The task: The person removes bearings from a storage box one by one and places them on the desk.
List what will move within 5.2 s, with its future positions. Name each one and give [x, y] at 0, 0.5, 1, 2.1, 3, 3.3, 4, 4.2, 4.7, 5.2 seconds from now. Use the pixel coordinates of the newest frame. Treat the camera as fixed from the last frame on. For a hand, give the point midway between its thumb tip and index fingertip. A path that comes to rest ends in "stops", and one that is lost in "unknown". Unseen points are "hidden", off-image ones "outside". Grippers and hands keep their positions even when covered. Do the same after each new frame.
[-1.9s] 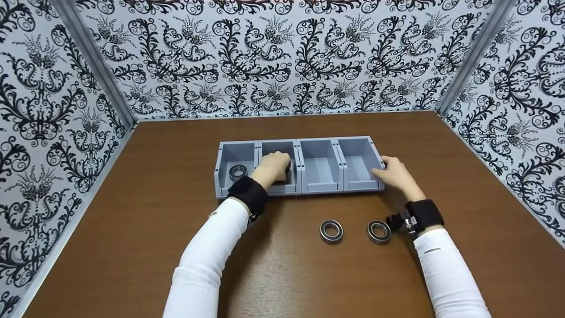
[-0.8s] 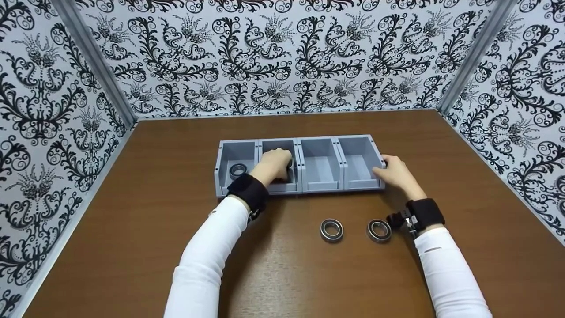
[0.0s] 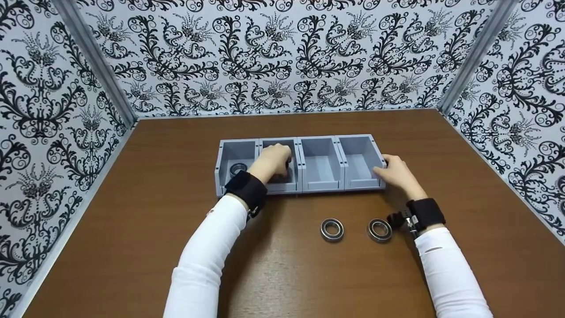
black and silver ball bearing: [288, 162] [287, 160] [287, 158] [287, 153] [288, 153] [286, 155] [286, 159] [286, 162] [286, 167] [285, 173]

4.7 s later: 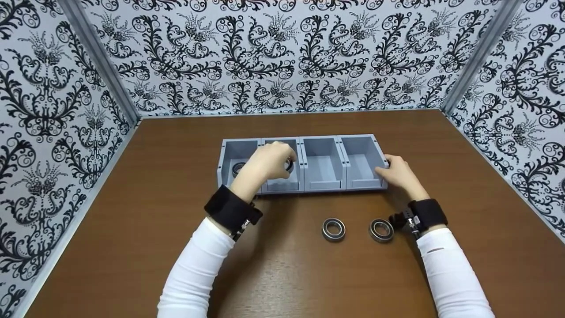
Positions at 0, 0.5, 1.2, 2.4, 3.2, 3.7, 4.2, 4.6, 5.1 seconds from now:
black and silver ball bearing: [288, 166] [287, 173] [286, 182] [285, 200] [286, 213] [287, 222] [287, 227] [287, 229] [287, 231]
left hand: [293, 171] [292, 177] [292, 186] [292, 207] [290, 220] [288, 229] [289, 234] stops

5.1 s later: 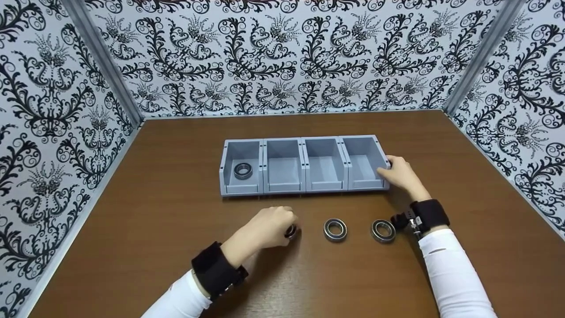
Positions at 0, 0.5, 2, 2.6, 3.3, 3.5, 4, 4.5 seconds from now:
left hand: [290, 236] [292, 238] [294, 238] [292, 234] [279, 217] [275, 214] [266, 201] [259, 190]

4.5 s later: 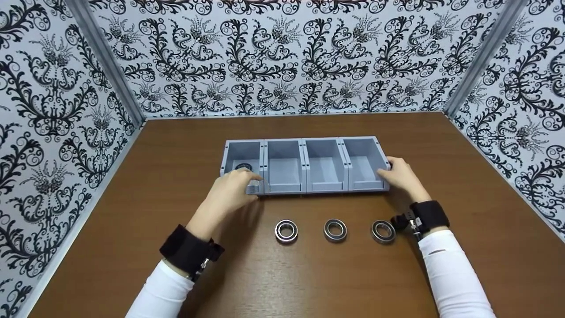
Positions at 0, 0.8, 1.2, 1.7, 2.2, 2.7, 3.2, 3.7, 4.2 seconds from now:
left hand: [260, 190] [256, 175] [255, 172] [253, 169] stops

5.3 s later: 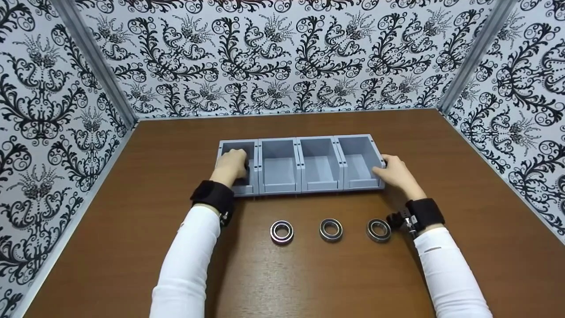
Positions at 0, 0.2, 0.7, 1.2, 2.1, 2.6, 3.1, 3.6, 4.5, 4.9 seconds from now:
left hand: [244, 172] [244, 172] [245, 171] [246, 168] [248, 164] [248, 164] stops

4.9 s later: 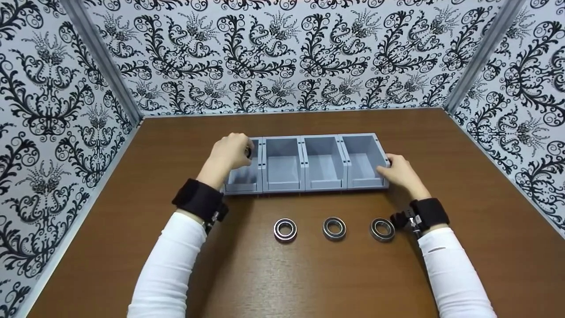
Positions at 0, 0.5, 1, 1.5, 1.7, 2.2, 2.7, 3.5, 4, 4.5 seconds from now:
black and silver ball bearing: [247, 153] [245, 155] [245, 160] [243, 166] [243, 169] [241, 177] [241, 186] [239, 197] [241, 209] [241, 218]
left hand: [252, 158] [249, 160] [249, 163] [249, 169] [249, 171] [246, 180] [247, 188] [244, 202] [246, 212] [244, 225]

